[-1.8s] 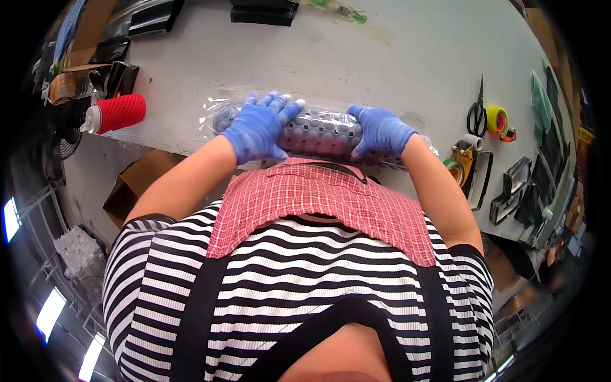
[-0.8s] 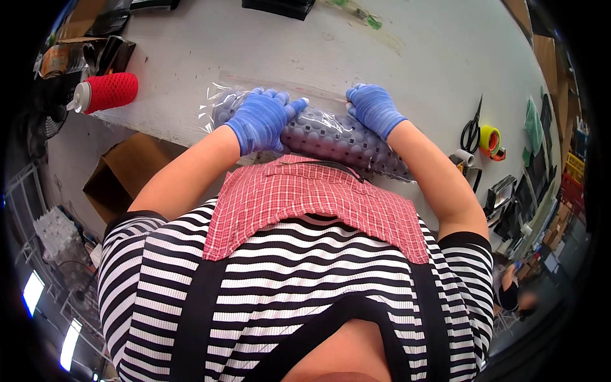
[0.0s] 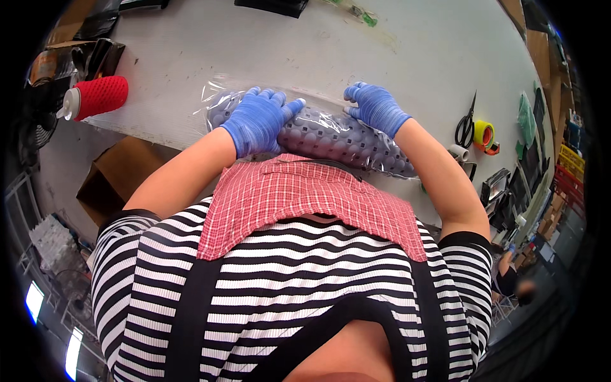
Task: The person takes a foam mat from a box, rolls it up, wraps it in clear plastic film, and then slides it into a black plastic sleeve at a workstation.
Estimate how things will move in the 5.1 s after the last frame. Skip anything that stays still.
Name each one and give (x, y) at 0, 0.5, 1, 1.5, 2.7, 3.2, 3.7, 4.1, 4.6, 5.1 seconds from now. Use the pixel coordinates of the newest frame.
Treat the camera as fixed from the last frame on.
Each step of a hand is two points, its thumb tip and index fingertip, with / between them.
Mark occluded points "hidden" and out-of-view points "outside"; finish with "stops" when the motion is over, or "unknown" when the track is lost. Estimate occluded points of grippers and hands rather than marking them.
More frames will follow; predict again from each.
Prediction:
rolled gray mat in clear plastic: (318, 135) (316, 135) (317, 137) (325, 137) (324, 141) (321, 118) (322, 72) (312, 131) (350, 78) (395, 114)
left hand: (277, 148)/(297, 102) (279, 149)/(298, 103) (276, 149)/(297, 103) (282, 149)/(300, 106) (261, 153)/(281, 105) (259, 102)/(253, 69) (254, 82)/(261, 32) (247, 99)/(240, 65) (161, 15)/(158, 7) outside
right hand: (348, 110)/(349, 100) (351, 109)/(348, 100) (387, 29)/(392, 30) (420, 233)/(418, 230) (381, 176)/(386, 135) (394, 145)/(399, 113) (377, 111)/(386, 70) (367, 168)/(378, 133) (371, 131)/(391, 99) (378, 151)/(408, 141)

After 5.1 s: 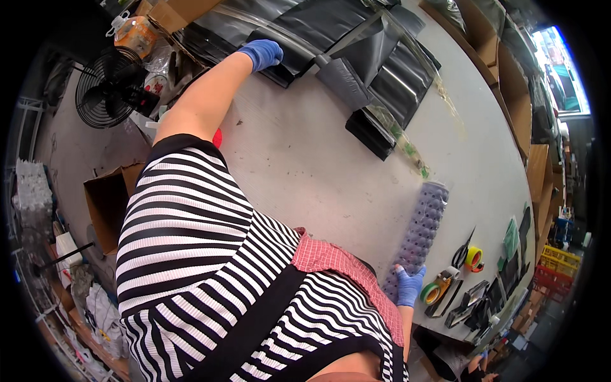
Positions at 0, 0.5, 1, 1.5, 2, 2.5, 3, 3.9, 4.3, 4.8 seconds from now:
rolled gray mat in clear plastic: (417, 241) (418, 239) (414, 233) (405, 247) (413, 290) (413, 276) (407, 286) (380, 273) (381, 275) (382, 282)
black plastic sleeve: (307, 33) (311, 32) (301, 27) (424, 139) (477, 230) (486, 267) (452, 191) (458, 202) (459, 201) (464, 208)
left hand: (273, 64)/(277, 61) (270, 31)/(272, 28) outside unknown
right hand: (399, 267)/(420, 261) (397, 264)/(421, 256) (399, 252)/(430, 242) (405, 258)/(421, 246) (403, 306)/(422, 294) (412, 285)/(426, 273) (401, 299)/(415, 286) (368, 301)/(397, 285) (370, 305)/(398, 286) (376, 300)/(403, 284)

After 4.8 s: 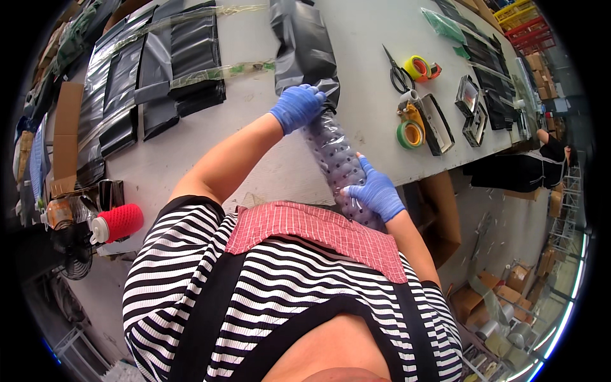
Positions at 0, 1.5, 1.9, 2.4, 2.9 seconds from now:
rolled gray mat in clear plastic: (344, 174) (306, 130) (306, 130) hidden hidden
black plastic sleeve: (304, 46) (295, 17) (297, 26) (310, 89) (296, 71)
left hand: (319, 105)/(315, 100) (282, 98)/(282, 94) (276, 105)/(277, 104) (295, 187)/(296, 184) (275, 160)/(275, 163)
right hand: (346, 194)/(362, 156) (318, 98)/(331, 85) (319, 91)/(320, 90) (333, 181)/(329, 183) (371, 157)/(371, 151)

